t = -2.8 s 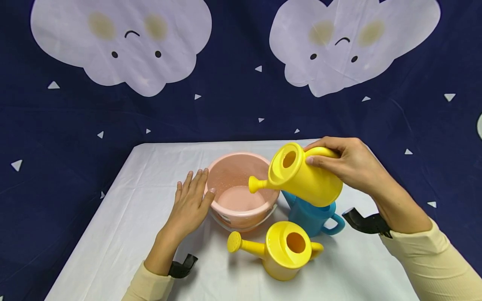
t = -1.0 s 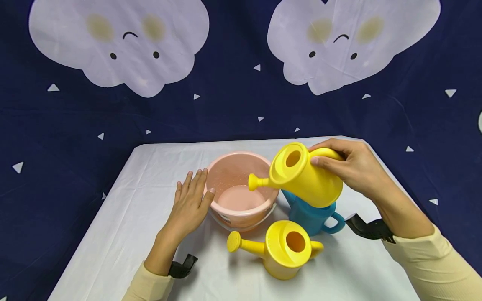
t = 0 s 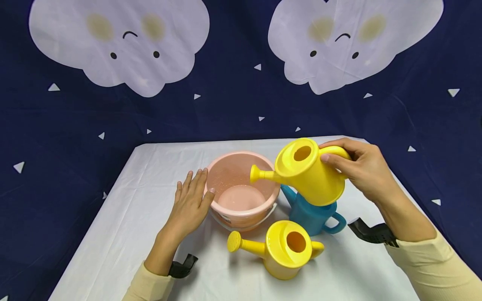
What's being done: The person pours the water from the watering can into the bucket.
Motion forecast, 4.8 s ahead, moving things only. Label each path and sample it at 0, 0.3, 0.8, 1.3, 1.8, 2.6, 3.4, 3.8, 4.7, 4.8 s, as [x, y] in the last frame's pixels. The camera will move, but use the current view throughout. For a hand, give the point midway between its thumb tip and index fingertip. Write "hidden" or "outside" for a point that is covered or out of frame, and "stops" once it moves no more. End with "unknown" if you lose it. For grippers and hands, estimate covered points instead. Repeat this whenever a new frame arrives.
yellow watering can: [311, 171] [313, 169] [316, 166] [320, 160] [324, 158] [335, 154] [337, 157] [334, 158] [328, 163] [327, 165]
right hand: [322, 153] [327, 151] [333, 149] [341, 144] [348, 142] [362, 141] [363, 148] [359, 151] [351, 159] [350, 160]

